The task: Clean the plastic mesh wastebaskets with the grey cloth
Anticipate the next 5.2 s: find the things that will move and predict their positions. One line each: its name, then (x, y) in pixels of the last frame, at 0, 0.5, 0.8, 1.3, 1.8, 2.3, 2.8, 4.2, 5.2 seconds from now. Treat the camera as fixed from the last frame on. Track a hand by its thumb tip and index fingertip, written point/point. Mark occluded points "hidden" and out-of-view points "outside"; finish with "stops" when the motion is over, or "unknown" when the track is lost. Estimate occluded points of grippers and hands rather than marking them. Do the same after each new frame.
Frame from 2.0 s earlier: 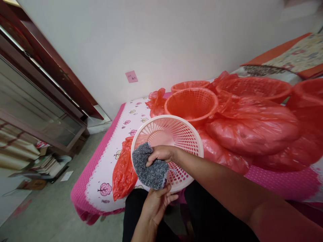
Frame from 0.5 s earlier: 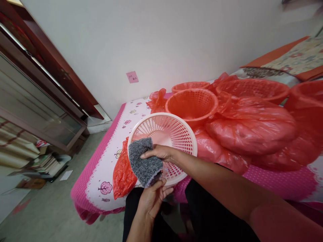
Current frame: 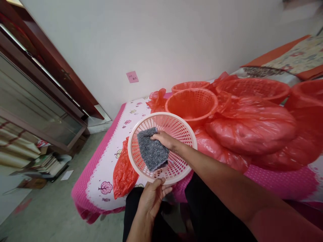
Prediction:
pale pink mesh wastebasket: (163, 149) (167, 149) (167, 151) (169, 152) (169, 152) (168, 152) (168, 151) (166, 151) (163, 151)
grey cloth: (152, 149) (153, 147) (157, 160) (159, 162) (156, 162) (153, 151) (156, 157) (153, 159) (154, 172)
left hand: (165, 179)/(163, 177) (168, 180)/(165, 178) (168, 181)/(165, 177) (169, 182)/(167, 180) (169, 183)/(166, 181) (169, 182)/(166, 179) (170, 182)/(166, 179) (170, 184)/(167, 180) (172, 186)/(167, 176)
right hand: (148, 140)/(147, 141) (158, 150)/(154, 144) (164, 164)/(161, 160) (158, 153)/(157, 152) (159, 166)/(158, 160) (158, 154)/(156, 151) (161, 164)/(157, 159) (158, 163)/(158, 161) (151, 171)/(149, 170)

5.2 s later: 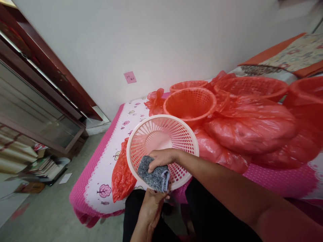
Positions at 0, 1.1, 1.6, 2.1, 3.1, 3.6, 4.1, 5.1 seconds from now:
pale pink mesh wastebasket: (163, 152) (161, 146) (164, 148) (168, 150) (164, 149) (158, 146) (158, 144) (162, 143)
grey cloth: (153, 175) (146, 144) (153, 144) (154, 138) (154, 158) (147, 164) (143, 159) (148, 133)
left hand: (171, 188)/(166, 178) (169, 176)/(168, 180) (171, 179)/(168, 182) (176, 181)/(172, 182) (169, 177)/(167, 178) (161, 173)/(161, 176) (163, 170)/(161, 168) (167, 169)/(167, 168)
right hand: (150, 173)/(147, 172) (154, 138)/(150, 135) (154, 140)/(153, 140) (158, 141)/(154, 138) (157, 161)/(156, 161) (147, 164)/(148, 165) (141, 158)/(138, 158) (152, 127)/(148, 126)

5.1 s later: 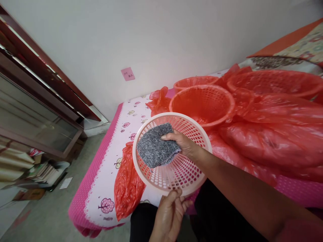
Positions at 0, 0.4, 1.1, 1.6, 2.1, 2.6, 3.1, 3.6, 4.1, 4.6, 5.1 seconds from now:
pale pink mesh wastebasket: (172, 154) (177, 159) (177, 158) (176, 160) (176, 158) (176, 159) (173, 159) (171, 158) (173, 160) (177, 159) (177, 161)
grey cloth: (157, 146) (161, 146) (156, 148) (158, 154) (158, 163) (164, 175) (161, 185) (148, 161) (156, 148) (159, 151) (161, 157)
left hand: (182, 190)/(181, 188) (185, 196)/(186, 190) (184, 192)/(186, 189) (184, 195)/(185, 190) (184, 194)/(185, 190) (186, 195)/(187, 194) (186, 196)/(181, 187) (179, 190)/(177, 187) (180, 191)/(176, 183) (182, 192)/(175, 179) (187, 198)/(177, 180)
right hand: (161, 138)/(156, 136) (160, 143)/(157, 141) (159, 150)/(156, 148) (161, 164)/(158, 161) (164, 168)/(162, 168) (164, 176)/(161, 177) (158, 184)/(153, 180) (160, 154)/(153, 149) (158, 142)/(156, 140) (164, 155)/(161, 151) (165, 167)/(162, 166)

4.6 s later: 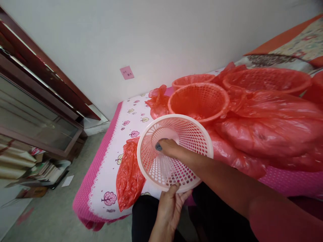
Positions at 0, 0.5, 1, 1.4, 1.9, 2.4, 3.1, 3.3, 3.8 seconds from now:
grey cloth: (158, 147) (160, 152) (160, 157) (165, 169) (161, 182) (160, 158) (159, 139) (156, 139) hidden
left hand: (179, 182)/(173, 171) (184, 186)/(176, 172) (184, 186)/(177, 173) (184, 184)/(176, 172) (179, 185)/(172, 179) (180, 180)/(175, 175) (182, 181)/(173, 168) (182, 181)/(173, 167) (191, 185)/(178, 171)
right hand: (163, 150)/(160, 146) (164, 161)/(161, 160) (166, 164)/(165, 166) (165, 169)/(164, 169) (160, 181)/(155, 179) unknown

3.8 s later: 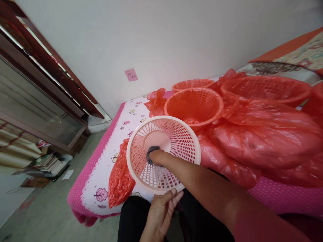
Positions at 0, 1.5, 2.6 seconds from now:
grey cloth: hidden (156, 173) (145, 163)
left hand: (175, 188)/(167, 173) (176, 189)/(171, 182) (170, 185)/(165, 183)

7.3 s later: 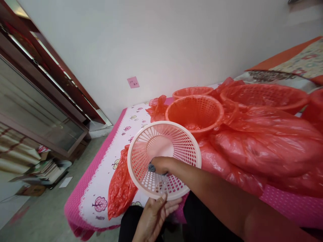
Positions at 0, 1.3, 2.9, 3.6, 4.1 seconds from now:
grey cloth: hidden (136, 182) (155, 159) (159, 175) (160, 179)
left hand: (167, 193)/(166, 180) (162, 194)/(162, 185) (177, 200)/(172, 184) (178, 199)/(173, 188) (175, 196)/(167, 182)

